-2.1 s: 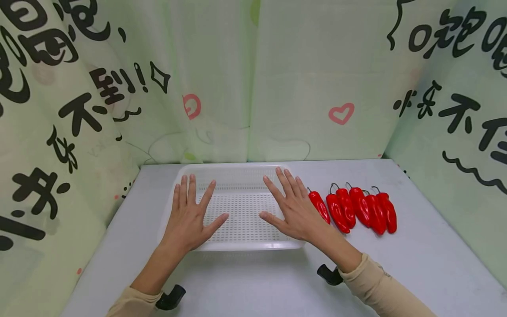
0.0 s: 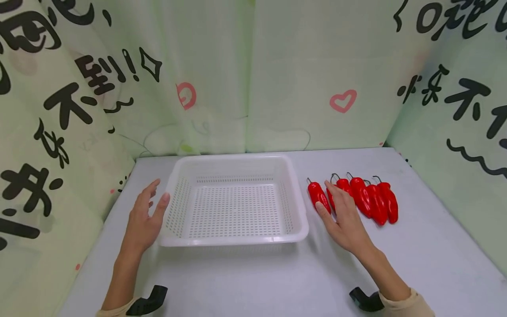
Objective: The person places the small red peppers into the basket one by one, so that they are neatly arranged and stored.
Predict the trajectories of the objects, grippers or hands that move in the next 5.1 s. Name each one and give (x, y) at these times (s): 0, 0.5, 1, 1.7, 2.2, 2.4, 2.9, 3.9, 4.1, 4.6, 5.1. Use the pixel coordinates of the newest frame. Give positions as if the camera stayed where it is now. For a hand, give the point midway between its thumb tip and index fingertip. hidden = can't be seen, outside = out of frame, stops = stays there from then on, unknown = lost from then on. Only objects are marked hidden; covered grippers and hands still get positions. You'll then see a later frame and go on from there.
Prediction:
small red pepper: (318, 198) (318, 198) (318, 198) (314, 198) (315, 199) (315, 198) (318, 194) (315, 178) (311, 175) (297, 173) (286, 173)
right hand: (325, 196) (321, 196) (319, 195) (316, 199) (317, 199) (317, 199) (320, 195) (317, 179) (312, 177) (299, 173) (288, 174)

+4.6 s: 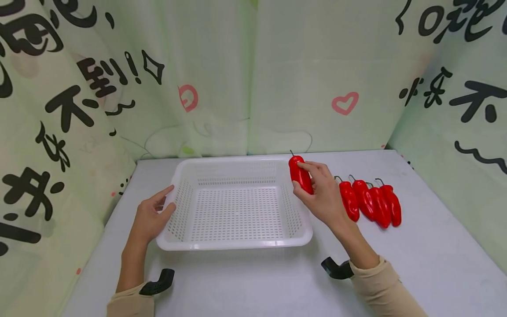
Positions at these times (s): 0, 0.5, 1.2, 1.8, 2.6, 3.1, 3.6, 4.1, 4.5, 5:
small red pepper: (300, 175) (289, 176) (270, 179) (248, 184) (233, 187) (222, 192) (213, 194) (214, 196) (198, 219) (198, 219)
right hand: (302, 176) (291, 176) (272, 180) (251, 185) (236, 187) (226, 192) (217, 194) (217, 195) (214, 197) (218, 194)

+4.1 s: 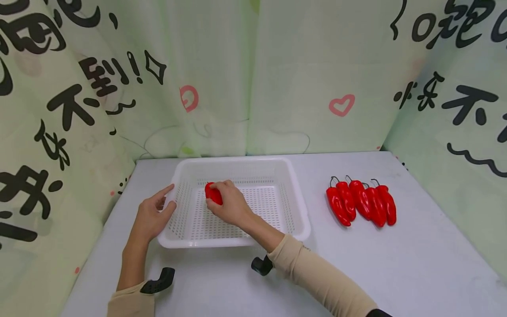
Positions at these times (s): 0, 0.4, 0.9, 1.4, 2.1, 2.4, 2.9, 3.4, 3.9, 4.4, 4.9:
small red pepper: (214, 195) (198, 217) stops
right hand: (217, 194) (214, 196) (218, 193) (223, 190) (235, 189) (242, 190) (254, 191) (268, 191) (285, 190) (300, 190) (311, 193)

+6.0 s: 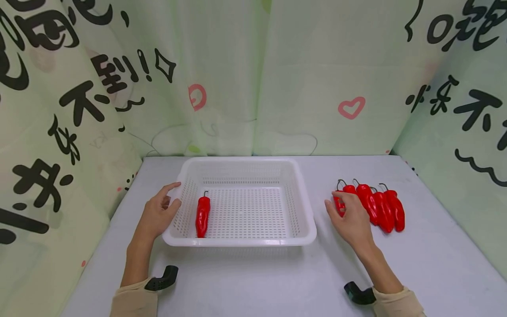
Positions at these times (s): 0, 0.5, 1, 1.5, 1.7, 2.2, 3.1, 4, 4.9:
small red pepper: (341, 205) (341, 205) (342, 205) (341, 205) (338, 204) (333, 205) (333, 204) (330, 194) (321, 190)
right hand: (334, 199) (339, 200) (341, 200) (341, 201) (339, 203) (335, 205) (335, 203) (334, 195) (325, 190)

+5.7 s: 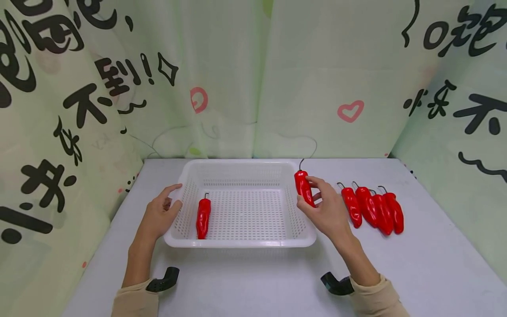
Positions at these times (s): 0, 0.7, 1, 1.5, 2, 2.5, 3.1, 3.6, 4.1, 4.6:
small red pepper: (304, 189) (285, 192) (279, 193) (271, 194) (262, 194) (251, 197) (241, 200) (234, 202) (230, 204) (219, 219)
right hand: (308, 190) (289, 193) (283, 194) (275, 194) (266, 195) (256, 197) (246, 199) (240, 200) (234, 203) (231, 202)

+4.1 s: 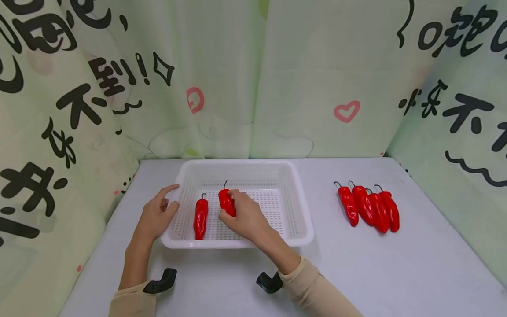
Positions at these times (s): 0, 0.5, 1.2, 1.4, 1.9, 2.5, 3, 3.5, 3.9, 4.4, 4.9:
small red pepper: (227, 204) (217, 220) stops
right hand: (232, 204) (229, 202) (230, 203) (233, 200) (241, 197) (252, 194) (262, 193) (278, 189) (287, 188) (301, 185) (313, 184)

